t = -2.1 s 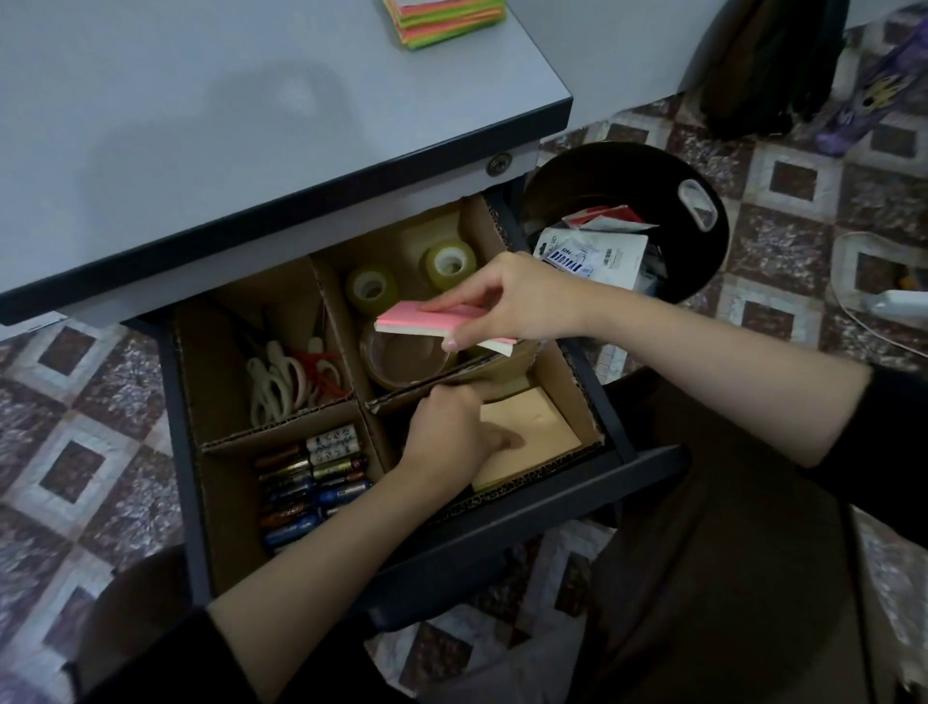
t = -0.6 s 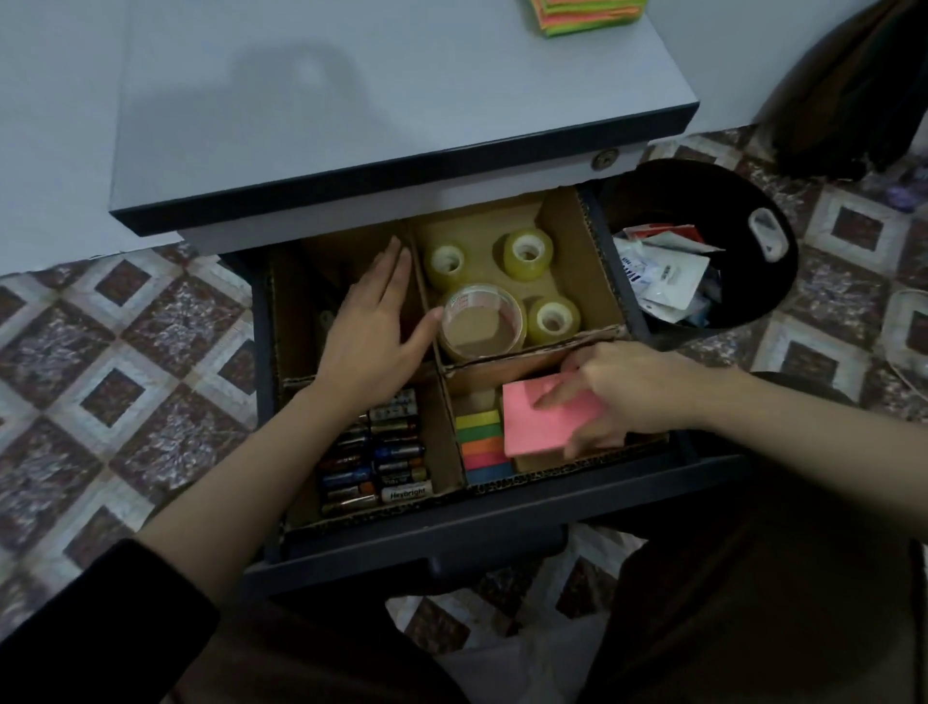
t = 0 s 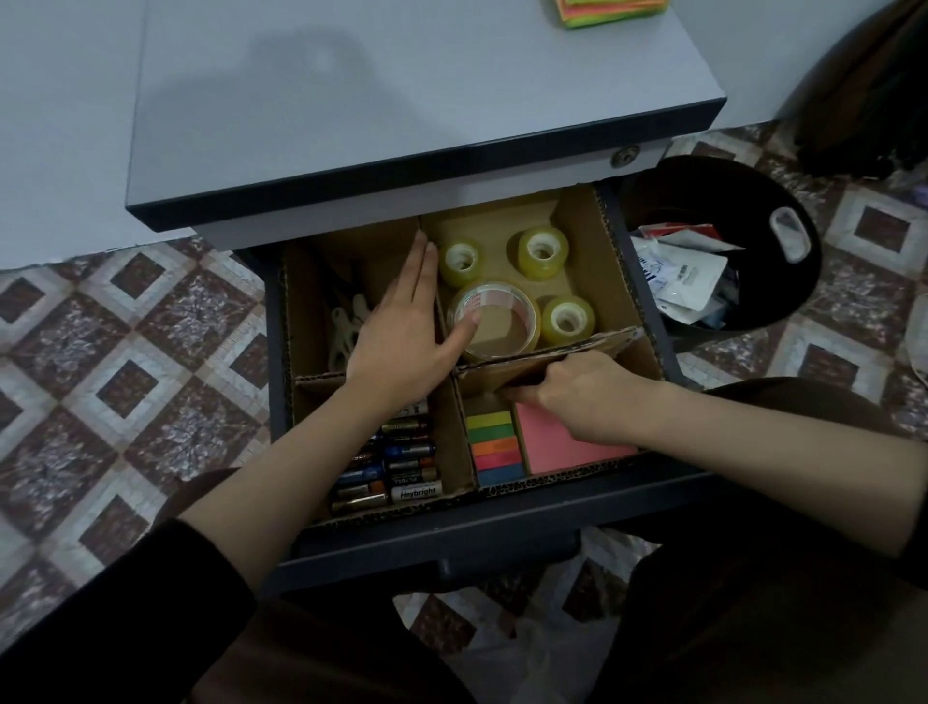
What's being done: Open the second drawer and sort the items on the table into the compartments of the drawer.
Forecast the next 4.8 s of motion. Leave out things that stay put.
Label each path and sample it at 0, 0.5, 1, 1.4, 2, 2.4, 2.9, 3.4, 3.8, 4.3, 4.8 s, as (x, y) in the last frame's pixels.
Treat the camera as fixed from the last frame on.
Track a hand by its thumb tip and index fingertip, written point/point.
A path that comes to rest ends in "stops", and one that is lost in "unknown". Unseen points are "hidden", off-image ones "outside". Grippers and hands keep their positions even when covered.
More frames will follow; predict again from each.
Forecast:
large pink sticky note pad: (568, 435) (565, 433) (565, 427) (575, 413) stops
white-backed orange sticky note pad: hidden hidden outside outside outside outside outside outside outside outside (538, 253)
green-topped sticky note pad: hidden hidden hidden hidden hidden hidden outside outside outside outside (650, 2)
left hand: (478, 307)/(432, 233) (480, 306)/(434, 233) (480, 306)/(436, 234) (469, 190)/(469, 195) outside (605, 17)/outside outside outside outside (462, 17)/outside (553, 318)/(567, 214)
right hand: (542, 381)/(479, 371) (558, 394)/(518, 387) (549, 390)/(531, 391) (555, 269)/(538, 272) outside (705, 15)/(694, 10) outside (618, 19)/outside (607, 21)/outside (609, 12)/outside (649, 80)/(645, 14)

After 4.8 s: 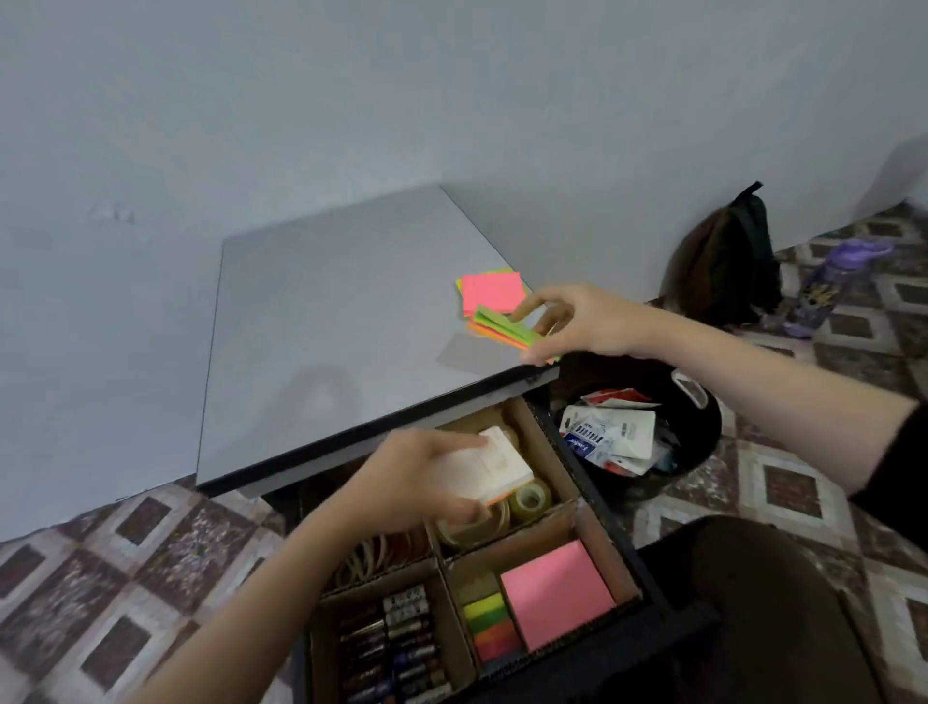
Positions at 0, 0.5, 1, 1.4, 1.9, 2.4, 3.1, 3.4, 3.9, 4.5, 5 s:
white-backed orange sticky note pad: (480, 470) (567, 598) (573, 571) (577, 583) (570, 585) (570, 585) hidden hidden hidden hidden hidden
green-topped sticky note pad: (508, 329) (490, 472) (496, 473) (493, 474) (493, 477) (517, 484) (565, 598) (558, 599) (564, 597) (568, 579) (568, 579)
left hand: (495, 517)/(495, 438) (573, 633)/(575, 568) (596, 603)/(572, 535) (588, 596)/(580, 534) (543, 607)/(544, 621) (525, 581)/(519, 565) (459, 521)/(415, 468) (461, 521)/(417, 468) (460, 517)/(418, 468) (444, 475)/(436, 481) (477, 313)/(476, 305)
right hand: (519, 363)/(510, 328) (496, 495)/(490, 454) (504, 492)/(495, 461) (501, 492)/(495, 461) (501, 496)/(494, 464) (529, 508)/(507, 468) (556, 559)/(509, 564) (545, 570)/(517, 581) (558, 569)/(515, 577) (545, 510)/(542, 519) (544, 334)/(539, 327)

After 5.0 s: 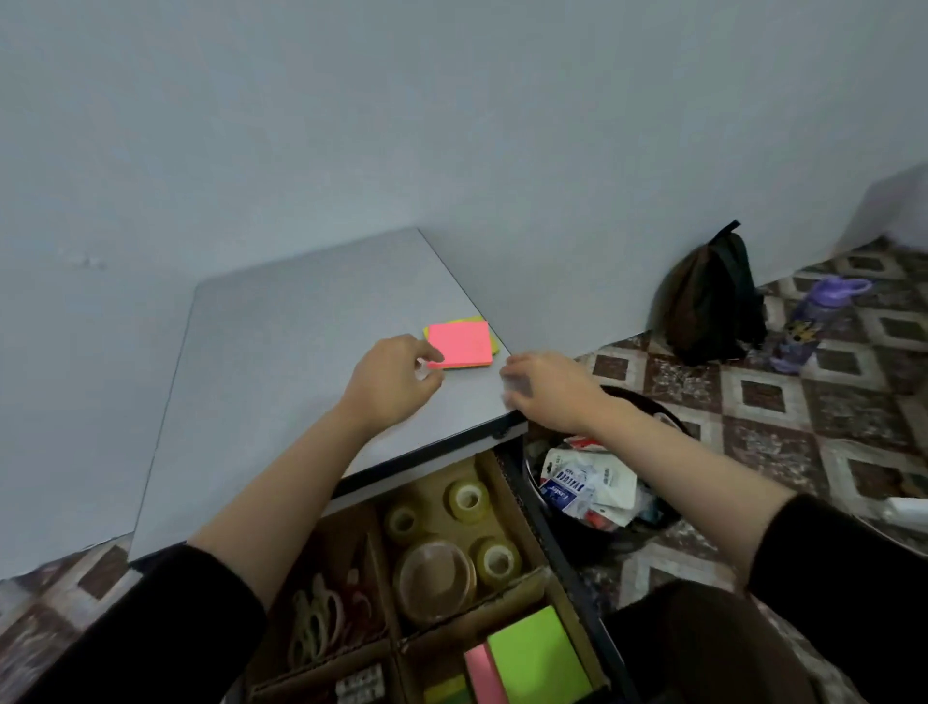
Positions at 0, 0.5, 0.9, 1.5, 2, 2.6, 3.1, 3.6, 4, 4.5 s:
small neon pink sticky note pad: (460, 344) (466, 342) (422, 357) (387, 401) (384, 399) (379, 502) (487, 657) (539, 652) (529, 661) (529, 661)
bright yellow sticky note pad: (493, 343) (493, 343) (493, 343) (460, 339) (464, 365) (480, 430) (517, 516) (471, 525) (476, 540) (512, 591)
left hand: (438, 367)/(439, 357) (461, 368)/(464, 310) (443, 388)/(412, 325) (411, 427)/(379, 373) (408, 421)/(371, 370) (415, 535)/(373, 451) (516, 698)/(499, 612) (565, 674)/(541, 603) (500, 702)/(503, 642) (410, 593)/(422, 567)
right hand: (507, 387)/(505, 378) (504, 387)/(496, 357) (490, 361)/(484, 312) (465, 360)/(456, 318) (458, 393)/(487, 354) (483, 483)/(503, 415) (514, 568)/(530, 506) (468, 563)/(466, 491) (473, 580)/(465, 502) (508, 625)/(481, 572)

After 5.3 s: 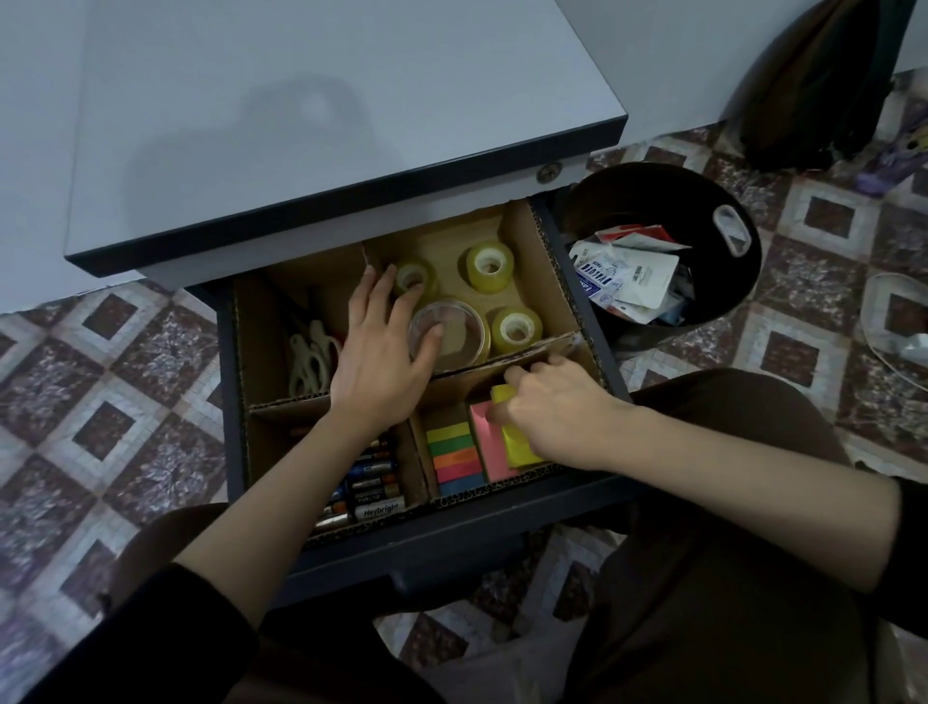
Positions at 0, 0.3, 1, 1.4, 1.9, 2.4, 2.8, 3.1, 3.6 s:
bright yellow sticky note pad: (526, 428) (530, 424) (536, 428) (551, 441) (551, 441) (551, 441) (551, 441) hidden hidden
gray drawer with cardboard compartments: (416, 385) (416, 385) (416, 385) (416, 385) (407, 387) (388, 308) (378, 268) (388, 268) (370, 258)
left hand: (437, 318)/(416, 277) (436, 318)/(416, 280) (430, 335)/(416, 289) (414, 573)/(451, 582) (402, 547)/(455, 584) (381, 426)/(418, 453) (357, 315)/(399, 365) (344, 261)/(380, 294) (371, 277)/(377, 302)
right hand: (516, 404)/(481, 400) (528, 403)/(479, 401) (509, 401)/(479, 384) (476, 503)/(487, 536) (497, 521)/(488, 526) (470, 410)/(479, 496) (437, 297)/(443, 350) (420, 238)/(424, 281) (392, 228)/(404, 278)

